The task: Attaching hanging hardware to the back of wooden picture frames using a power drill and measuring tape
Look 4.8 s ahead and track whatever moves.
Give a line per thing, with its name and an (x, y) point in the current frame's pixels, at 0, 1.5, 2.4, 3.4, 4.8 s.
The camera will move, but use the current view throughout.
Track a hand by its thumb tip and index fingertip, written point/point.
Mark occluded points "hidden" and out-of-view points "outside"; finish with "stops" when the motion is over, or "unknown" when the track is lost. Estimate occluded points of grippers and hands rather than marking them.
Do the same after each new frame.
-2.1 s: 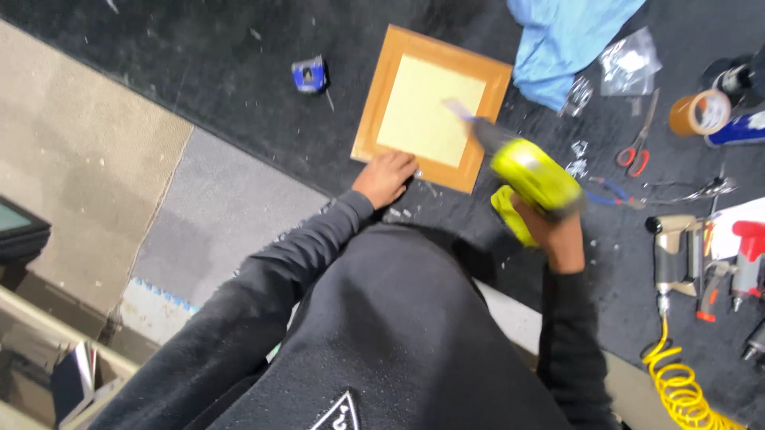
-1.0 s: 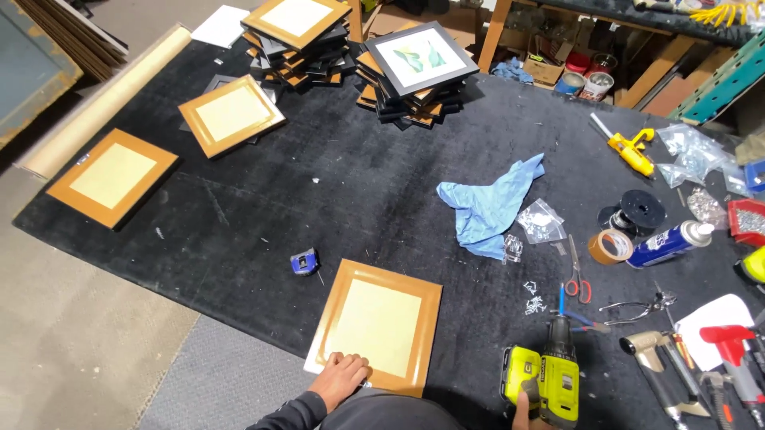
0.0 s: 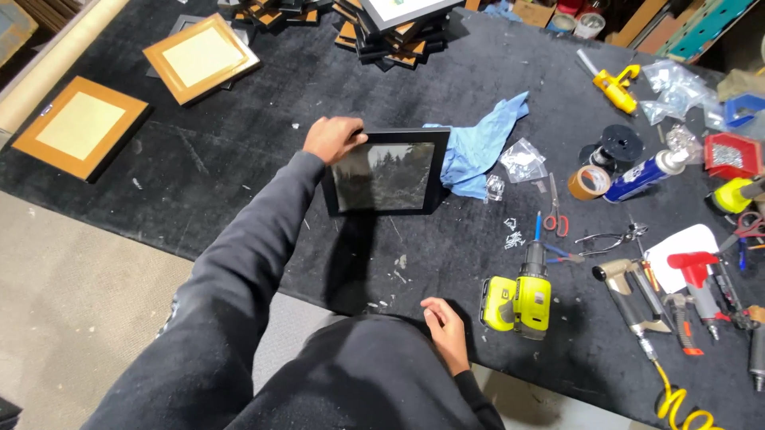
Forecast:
black picture frame with brown paper back: (385, 172) (86, 150) (89, 125) stops
black picture frame with brown paper back: (201, 57) (201, 57) (201, 57) (206, 59) (349, 200)
left hand: (363, 136)/(350, 137) (68, 194)/(73, 196) (113, 148)/(132, 155) (196, 94)/(196, 89) (293, 190)/(299, 182)
right hand: (429, 310)/(422, 305) (50, 85)/(62, 59) (233, 173)/(232, 171) (246, 204)/(250, 202) (345, 230)/(335, 219)

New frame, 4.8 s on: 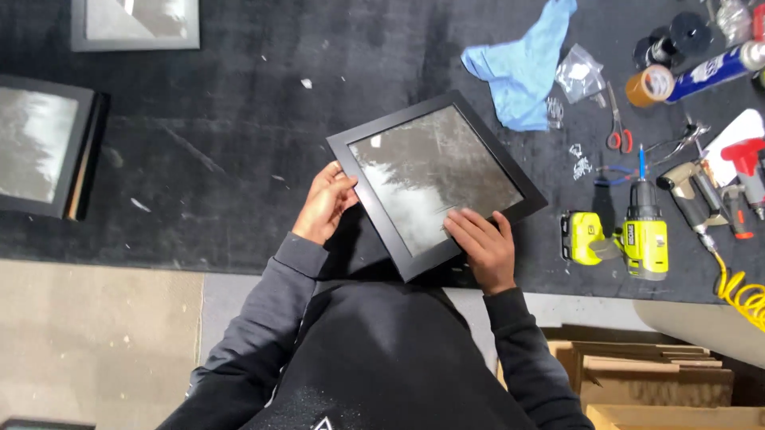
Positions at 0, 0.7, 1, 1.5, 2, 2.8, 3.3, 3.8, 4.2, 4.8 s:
black picture frame with brown paper back: (436, 184) (451, 137) (448, 115) (416, 91) (409, 124) (426, 139) (492, 183) (448, 182) (455, 182) (455, 182)
blue tape measure: (337, 193) (337, 193) (337, 193) (337, 193) (337, 193) (337, 193) (337, 193) (346, 184) (401, 236) (385, 262)
left hand: (350, 180)/(351, 166) (384, 167)/(379, 150) (385, 124)/(377, 103) (375, 137)/(350, 118) (369, 170)/(349, 146) (394, 200)/(383, 169) (398, 201)/(401, 180) (355, 201)/(343, 172) (406, 220)/(408, 217) (397, 250)/(398, 257)
right hand: (462, 231)/(443, 219) (511, 202)/(507, 193) (498, 179)/(498, 171) (510, 149)/(507, 126) (501, 211)/(499, 192) (512, 217)/(500, 203) (535, 201)/(554, 175) (492, 194)/(503, 173) (447, 237)/(442, 219) (463, 234)/(468, 230)

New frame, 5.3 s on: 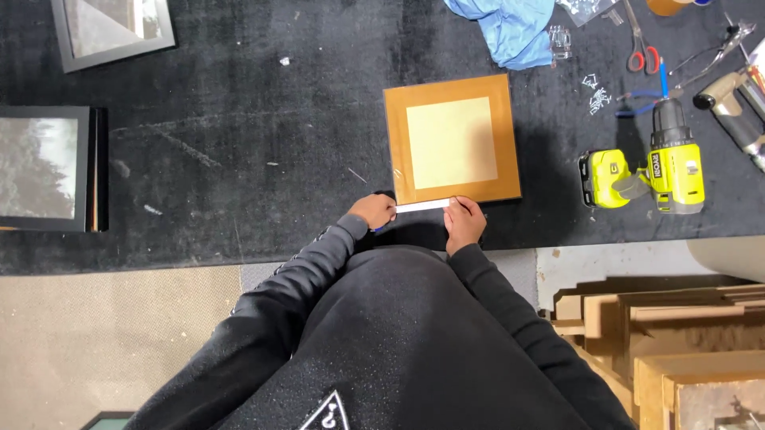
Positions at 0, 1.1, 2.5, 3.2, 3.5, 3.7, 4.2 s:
blue tape measure: (381, 220) (389, 219) (391, 220) (401, 226) (395, 232) (382, 228) (359, 170)
left hand: (393, 209)/(391, 220) (404, 213)/(404, 224) (403, 213)/(404, 222) (409, 223)/(410, 232) (406, 226)/(410, 234) (392, 214)/(402, 221) (360, 161)/(360, 172)
right hand: (451, 199)/(458, 198) (451, 198)/(455, 198) (464, 196)/(466, 196) (470, 218)/(471, 216) (473, 218)/(470, 216) (490, 222)/(485, 220) (531, 218)/(525, 212)

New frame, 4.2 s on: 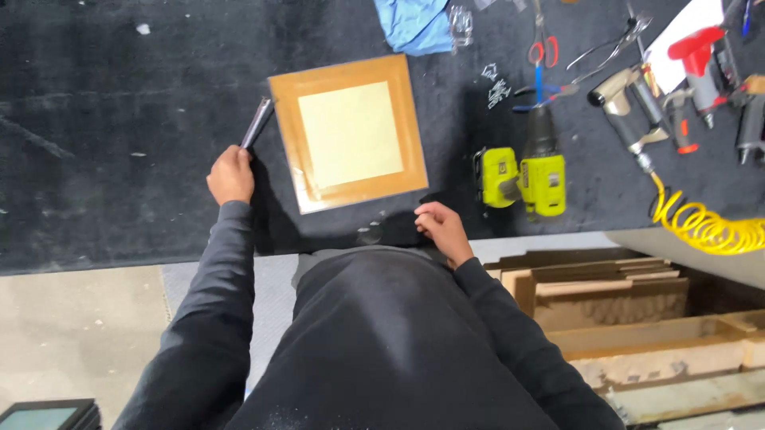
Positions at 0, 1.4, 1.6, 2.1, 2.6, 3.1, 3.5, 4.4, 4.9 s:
blue tape measure: (240, 161) (238, 170) (238, 170) (239, 152) (244, 184) stops
small metal hanger bracket: hidden (468, 29) (465, 30) outside (360, 195) (360, 199) (360, 197) (365, 196) hidden
left hand: (241, 152)/(243, 163) (250, 165)/(245, 161) (250, 164)/(243, 158) (256, 152)/(240, 139) (349, 206)/(345, 189) (359, 205)/(350, 195) (362, 204)/(355, 196) (355, 203)/(350, 189) (427, 139)/(429, 139)
right hand: (418, 218)/(414, 212) (472, 49)/(467, 34) (474, 43)/(470, 39) (539, 43)/(549, 18) (371, 196)/(369, 190) (370, 203)/(369, 192) (372, 198)/(370, 193) (392, 214)/(394, 202) (494, 199)/(521, 194)

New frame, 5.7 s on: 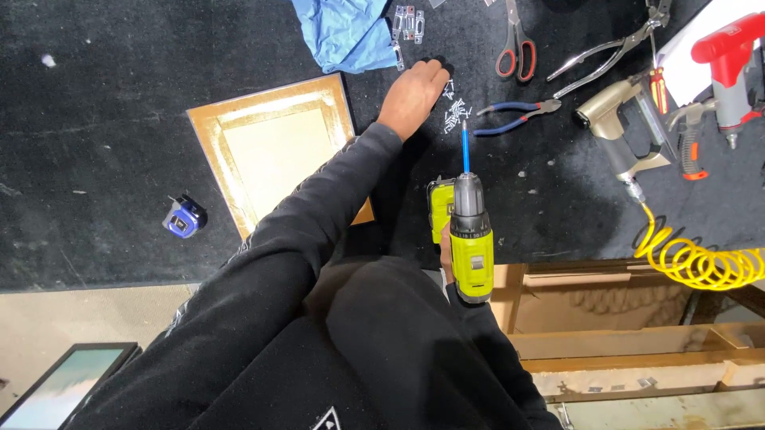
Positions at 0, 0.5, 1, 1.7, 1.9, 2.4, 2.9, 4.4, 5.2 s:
yellow-green cordless drill: (470, 253) (469, 254) (470, 242) (444, 274) (426, 289) (381, 313) (359, 333) (285, 312) (281, 306)
small metal hanger bracket: hidden hidden hidden hidden hidden (289, 253) (289, 253) (321, 223) (325, 221)
small silver screw: hidden hidden (374, 135) (337, 145) (323, 164) (306, 206) (301, 211) (323, 224) (322, 224)
left hand: (423, 86)/(436, 87) (414, 98)/(422, 96) (371, 163)/(370, 158) (319, 190)/(323, 191) (295, 209)/(300, 216) (257, 263)/(258, 263) (251, 266)/(252, 268) (316, 218)/(337, 218) (320, 217)/(337, 217)
right hand: (472, 228)/(457, 229) (472, 227)/(469, 235) (438, 225)/(460, 219) (413, 266)/(428, 250) (407, 283)/(422, 263) (383, 310)/(388, 283) (365, 327)/(371, 303) (311, 312)/(346, 298) (309, 311)/(346, 297)

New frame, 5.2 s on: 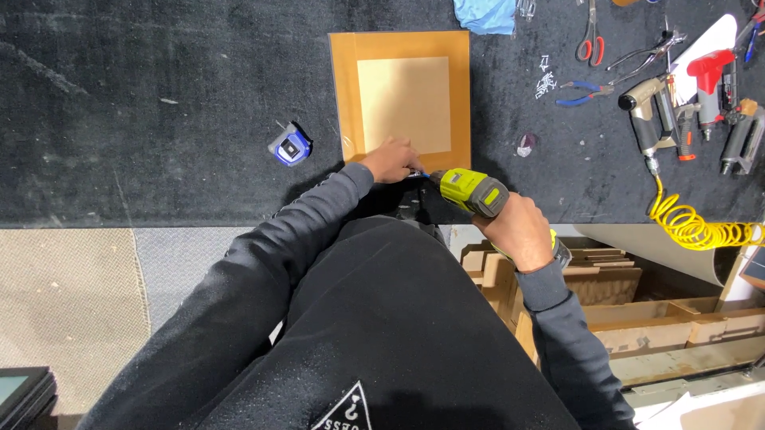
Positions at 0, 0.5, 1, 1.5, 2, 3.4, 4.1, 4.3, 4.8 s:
yellow-green cordless drill: (473, 193) (466, 194) (463, 196) (460, 191) (461, 190) (471, 197) (486, 239) (482, 248) (472, 261)
left hand: (407, 170)/(423, 171) (410, 169)/(430, 157) (412, 171)/(429, 155) (411, 172)/(428, 158) (413, 171)/(429, 160) (385, 155)/(398, 150) (399, 151)/(404, 147) (396, 156)/(401, 152) (390, 159)/(398, 153)
right hand: (470, 216)/(493, 209) (462, 217)/(483, 207) (467, 221)/(482, 211) (463, 214)/(478, 205) (466, 212)/(480, 208) (468, 224)/(486, 212) (467, 258)/(477, 238) (467, 265)/(471, 248) (461, 272)/(464, 263)

